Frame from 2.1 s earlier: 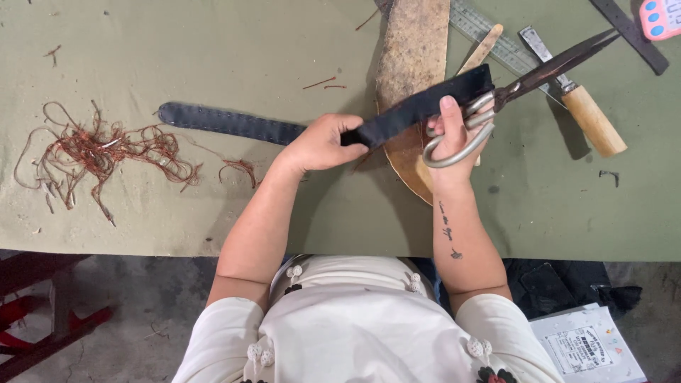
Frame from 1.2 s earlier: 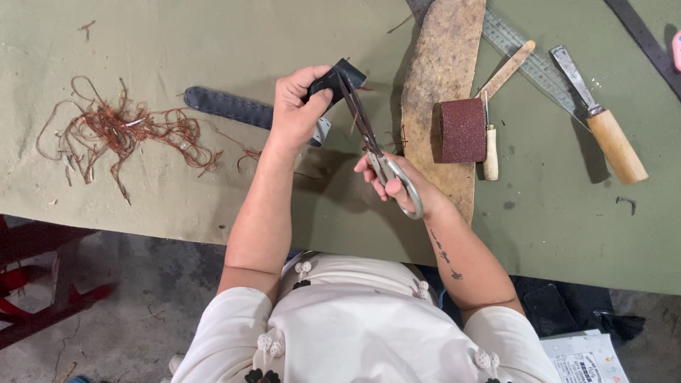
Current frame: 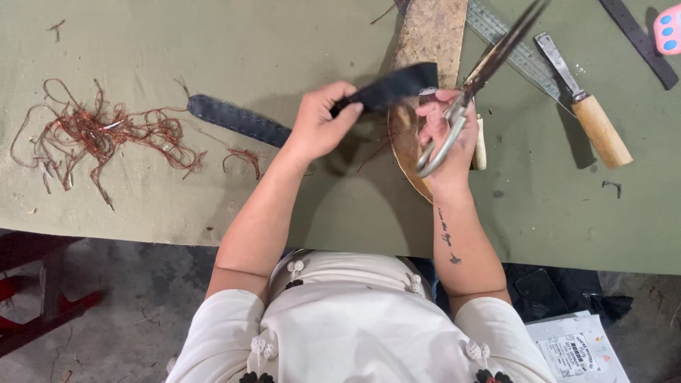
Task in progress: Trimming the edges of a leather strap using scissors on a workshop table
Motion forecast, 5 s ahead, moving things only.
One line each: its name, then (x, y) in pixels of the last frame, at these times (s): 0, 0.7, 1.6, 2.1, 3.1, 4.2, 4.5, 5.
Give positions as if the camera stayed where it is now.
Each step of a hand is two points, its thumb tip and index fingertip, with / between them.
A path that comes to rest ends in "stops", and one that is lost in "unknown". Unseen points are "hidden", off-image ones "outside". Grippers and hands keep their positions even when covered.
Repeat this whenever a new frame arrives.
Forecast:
black leather strap: (367, 98) (311, 82) (344, 83) (344, 84) (306, 87) (321, 86) (340, 102) (372, 129)
large metal scissors: (468, 94) (363, 145) (363, 148) (360, 150) (356, 151) (410, 124) (464, 103) (461, 112)
left hand: (358, 107)/(361, 107) (314, 88)/(329, 74) (335, 101)/(338, 111) (330, 100)/(325, 117) (288, 93)/(313, 82) (297, 90)/(322, 76) (322, 95)/(346, 95) (352, 117)/(378, 126)
right hand: (428, 109)/(439, 97) (391, 181)/(351, 167) (389, 180)/(356, 177) (378, 188)/(352, 176) (391, 182)/(354, 182) (440, 175)/(381, 157) (410, 123)/(411, 118) (404, 122)/(413, 118)

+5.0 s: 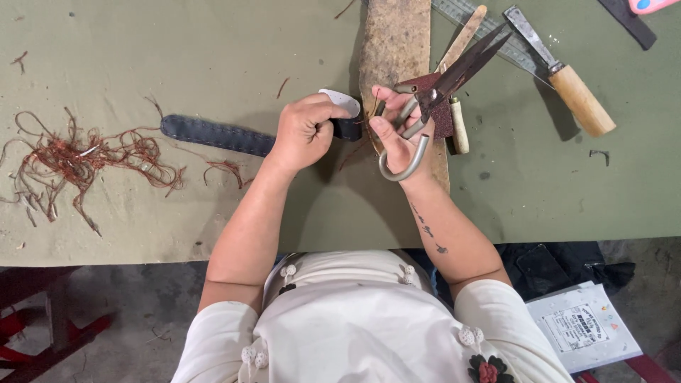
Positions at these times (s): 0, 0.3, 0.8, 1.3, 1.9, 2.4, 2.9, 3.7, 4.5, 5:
black leather strap: (345, 126) (347, 126) (348, 127) (343, 119) (343, 124) (339, 110) (289, 77) (276, 97) (293, 101) (274, 73)
large metal scissors: (431, 98) (424, 101) (430, 100) (464, 97) (398, 97) (441, 86) (350, 134) (328, 148) (335, 146) (329, 153)
left hand: (324, 115)/(349, 121) (325, 116)/(350, 121) (327, 115)/(351, 123) (317, 109)/(344, 113) (338, 130)/(348, 115) (327, 119)/(328, 109) (280, 84)/(287, 75) (271, 91)/(282, 81) (295, 101)/(301, 108) (266, 108)/(267, 112)
right hand: (375, 114)/(384, 109) (367, 119)/(383, 111) (372, 116)/(387, 108) (401, 100)/(415, 96) (364, 122)/(383, 99) (396, 97)/(425, 81) (367, 173)/(329, 158) (368, 182)/(325, 177) (356, 179)/(337, 176) (364, 187)/(329, 184)

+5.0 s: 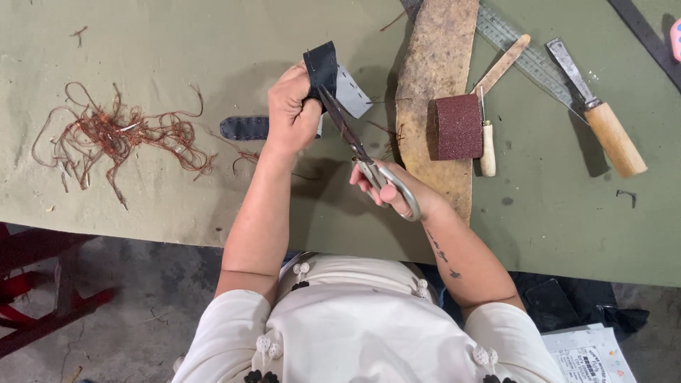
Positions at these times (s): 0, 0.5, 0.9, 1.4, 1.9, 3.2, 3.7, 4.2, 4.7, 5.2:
black leather strap: (320, 72) (327, 87) (327, 94) (331, 97) (339, 103) (371, 128) (372, 135) (410, 118) (337, 68) (334, 76)
large metal scissors: (362, 155) (372, 157) (370, 158) (369, 156) (486, 107) (465, 115) (413, 111) (509, 102) (420, 120) (364, 149)
left hand: (307, 104)/(309, 109) (314, 113)/(338, 111) (330, 112)/(344, 117) (326, 123)/(328, 129) (328, 116)/(326, 127) (353, 131)/(347, 138) (374, 138)/(380, 139) (371, 128)/(373, 130) (335, 84)/(331, 77) (316, 90)/(328, 75)
right hand: (395, 193)/(355, 186) (416, 184)/(368, 189) (418, 191)/(372, 190) (420, 197)/(368, 186) (504, 153)/(440, 131) (409, 134)/(421, 130) (382, 142)/(397, 130) (460, 106)/(480, 102) (427, 177)/(389, 138) (394, 187)/(354, 177)

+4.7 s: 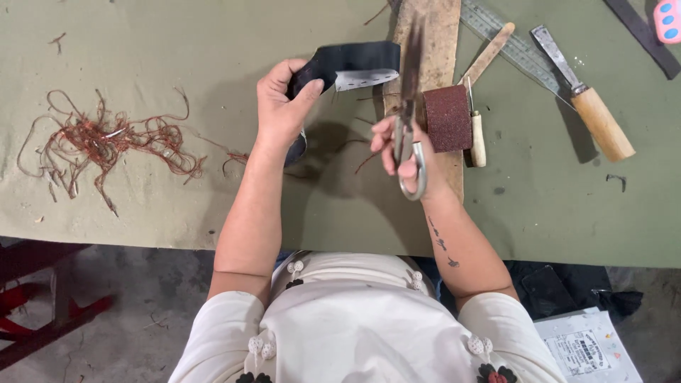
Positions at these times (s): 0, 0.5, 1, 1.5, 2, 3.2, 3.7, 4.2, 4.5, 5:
black leather strap: (321, 66) (319, 74) (324, 78) (341, 85) (340, 85) (315, 82) (322, 80) (354, 111) (372, 129) (372, 130)
large metal scissors: (406, 115) (352, 146) (352, 145) (354, 148) (353, 149) (345, 153) (347, 150) (442, 111) (438, 109) (444, 112)
left hand: (320, 81)/(316, 75) (301, 89)/(313, 73) (306, 93)/(319, 79) (326, 102)/(333, 105) (324, 103)/(331, 107) (279, 104)/(304, 98) (287, 103)/(299, 107) (331, 110)/(344, 125) (358, 122)/(365, 141) (359, 114)/(352, 138)
right hand: (415, 172)/(377, 134) (383, 183)/(344, 175) (383, 185)/(347, 175) (375, 185)/(353, 181) (379, 201)/(348, 172) (387, 189)/(345, 190) (392, 194)/(344, 183) (383, 136)/(395, 123) (382, 130)/(396, 118) (392, 127)/(405, 116)

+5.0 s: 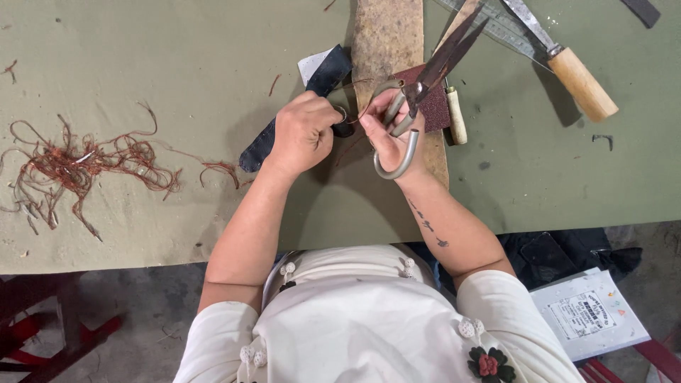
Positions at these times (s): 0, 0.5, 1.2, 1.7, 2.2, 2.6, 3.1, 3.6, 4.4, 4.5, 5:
black leather strap: (343, 121) (341, 121) (344, 122) (346, 123) (354, 106) (336, 89) (271, 85) (276, 90) (303, 90) (302, 91) (288, 100)
large metal scissors: (416, 93) (397, 99) (403, 102) (367, 112) (439, 79) (451, 75) (321, 152) (315, 150) (325, 145) (323, 147) (332, 135)
left hand: (327, 106)/(323, 132) (322, 114)/(339, 125) (322, 115)/(341, 127) (327, 119)/(348, 119) (330, 120)/(334, 109) (306, 100)/(303, 91) (239, 87)/(267, 82) (241, 92)/(269, 86) (286, 104)/(293, 105) (286, 104)/(297, 102) (289, 98)/(290, 101)
right hand: (365, 115)/(377, 102) (350, 125)/(365, 109) (354, 119)/(371, 110) (339, 134)/(355, 110) (389, 92)/(414, 82) (403, 84)/(422, 74) (363, 190)/(316, 181) (358, 185)/(322, 184) (356, 183)/(328, 177) (348, 186)/(327, 179) (368, 191)/(325, 162)

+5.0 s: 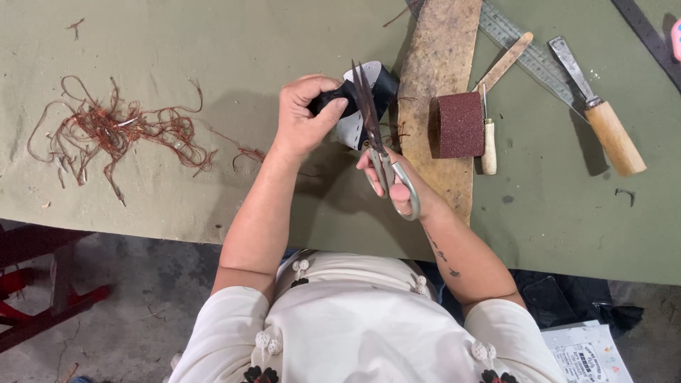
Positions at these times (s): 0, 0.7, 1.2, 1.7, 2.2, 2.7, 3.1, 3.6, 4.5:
black leather strap: (340, 100) (338, 85) (340, 85) (344, 93) (356, 96) (385, 115) (386, 110) (388, 111) (381, 100)
large metal scissors: (375, 140) (359, 153) (360, 152) (364, 151) (471, 107) (461, 109) (467, 111) (483, 104) (465, 103)
left hand: (343, 98)/(342, 101) (311, 95)/(294, 99) (312, 98)/(293, 102) (319, 105)/(302, 104) (336, 109)/(313, 113) (384, 141)/(369, 151) (378, 135)/(363, 144) (374, 117)/(364, 125) (368, 106)/(365, 107)
right hand: (403, 199)/(359, 166) (397, 192)/(352, 186) (399, 191)/(353, 185) (404, 197)/(354, 180) (434, 141)/(419, 127) (405, 128)/(424, 115) (405, 125)/(420, 114) (420, 122)/(434, 109) (410, 125)/(421, 108)

